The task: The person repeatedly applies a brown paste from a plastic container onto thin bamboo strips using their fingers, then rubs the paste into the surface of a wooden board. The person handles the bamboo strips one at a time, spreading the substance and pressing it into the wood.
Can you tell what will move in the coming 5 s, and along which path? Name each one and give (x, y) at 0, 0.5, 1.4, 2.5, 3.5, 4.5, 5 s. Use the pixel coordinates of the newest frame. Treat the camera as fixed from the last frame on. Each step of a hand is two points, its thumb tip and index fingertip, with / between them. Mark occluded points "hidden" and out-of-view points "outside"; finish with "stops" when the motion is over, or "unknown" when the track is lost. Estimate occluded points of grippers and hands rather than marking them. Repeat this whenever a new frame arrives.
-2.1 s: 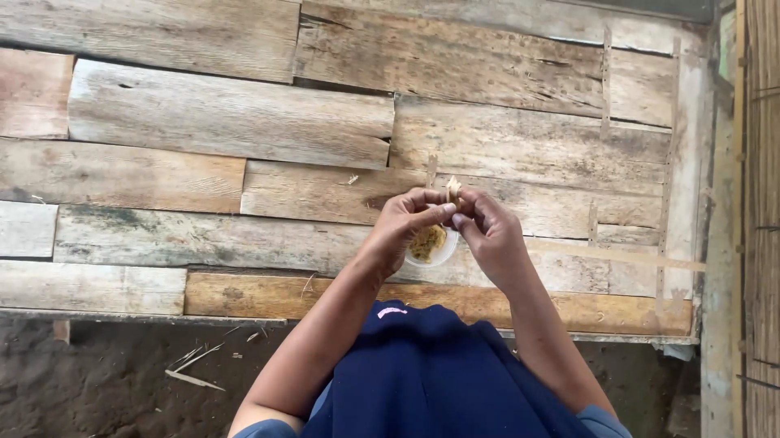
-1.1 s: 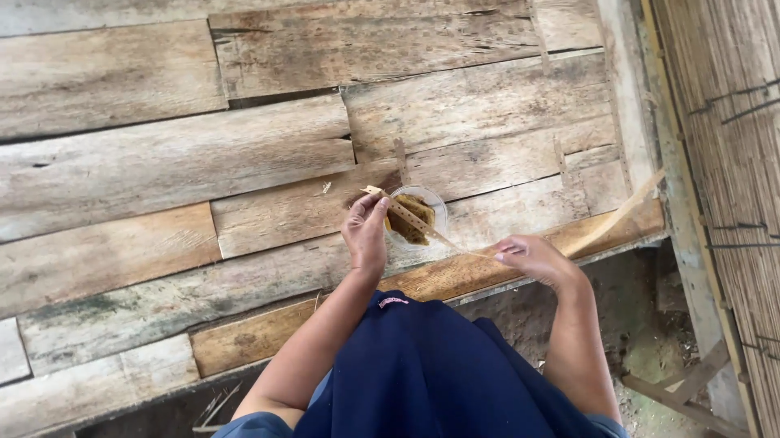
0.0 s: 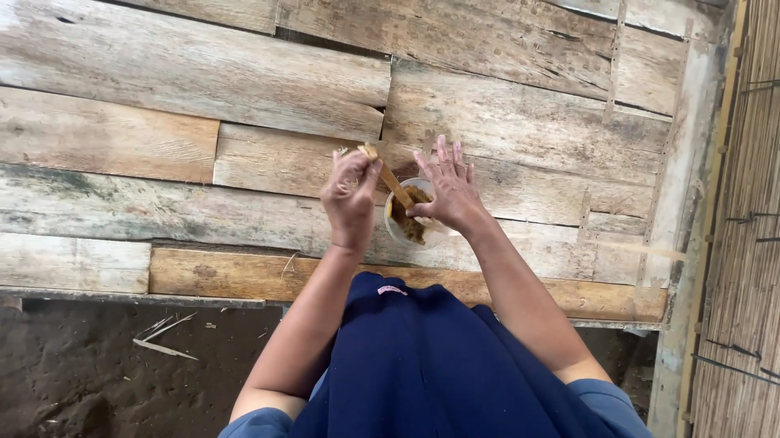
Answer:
long perforated tan strip: (524, 238) (453, 243) (530, 230) (523, 206) (527, 165) (519, 197) (519, 197)
short paste-coated tan strip: hidden hidden (453, 121) (389, 90) (384, 11) (387, 101) (385, 100)
left hand: (378, 162)/(378, 162) (322, 83)/(315, 80) (343, 141)/(357, 84) (395, 49)/(395, 50) outside (397, 47)/(391, 42) (394, 49)/(394, 40)
right hand: (408, 216)/(417, 157) (407, 223)/(414, 156) (453, 133)/(448, 133) (391, 81)/(385, 84) (374, 123)/(373, 114) (375, 154)/(377, 167) (377, 148)/(367, 165)

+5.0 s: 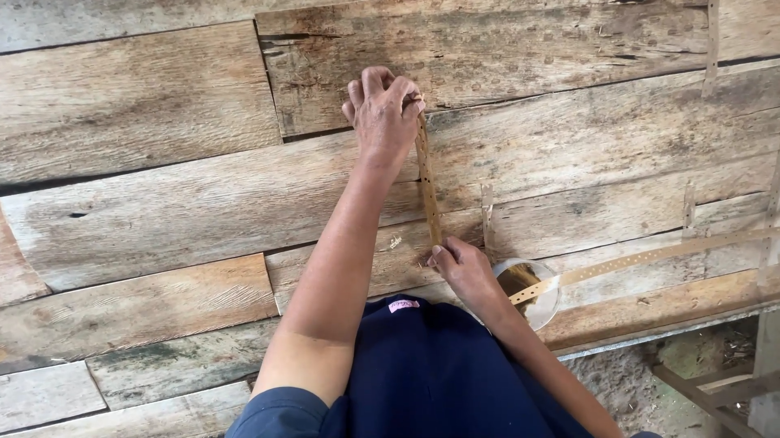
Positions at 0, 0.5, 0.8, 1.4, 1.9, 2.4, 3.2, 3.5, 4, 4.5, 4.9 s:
long perforated tan strip: (634, 259) (634, 259) (634, 259) (634, 259) (634, 259) (634, 259) (634, 259) (634, 259) (616, 274) (621, 225) (619, 166)
short paste-coated tan strip: (428, 180) (427, 180) (428, 189) (425, 183) (423, 184) (424, 185) (423, 170) (423, 167) (423, 158) (428, 155) (429, 156)
left hand: (418, 105)/(415, 96) (417, 118)/(430, 101) (427, 140)/(424, 104) (428, 145)/(426, 107) (431, 161)/(430, 106) (442, 185)/(434, 136) (443, 209)/(441, 163) (446, 223)/(442, 166) (445, 227)/(442, 168) (440, 232)/(433, 160) (441, 230)/(432, 159)
right hand: (437, 247)/(430, 265) (437, 247)/(430, 265) (438, 246)/(431, 265) (439, 245)/(433, 264) (440, 247)/(434, 269) (439, 246)/(435, 268) (442, 247)/(437, 267) (441, 245)/(439, 267) (429, 245)/(424, 258) (411, 133)/(470, 99) (411, 106)/(464, 68)

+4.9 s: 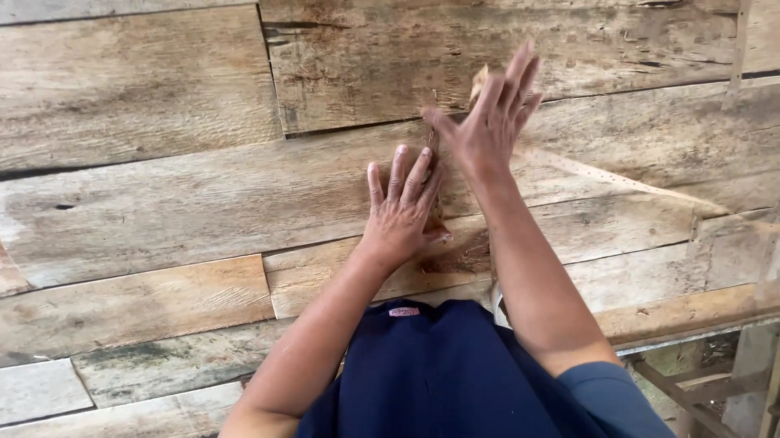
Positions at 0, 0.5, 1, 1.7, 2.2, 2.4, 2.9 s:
long perforated tan strip: (634, 184) (639, 183) (662, 192) (673, 200) (716, 210) (705, 286) (731, 389)
short paste-coated tan strip: (435, 158) (436, 181) (432, 181) (428, 172) (426, 165) stops
left hand: (445, 238)/(441, 166) (446, 240)/(438, 166) (448, 265)/(439, 170) (497, 154)/(490, 102) (554, 228)/(563, 211) (525, 314)/(547, 268) outside
right hand: (421, 110)/(479, 71) (414, 157)/(476, 122) (451, 211)/(462, 188) (565, 258)/(587, 254) (548, 270)/(558, 255) (540, 315)/(535, 289) outside

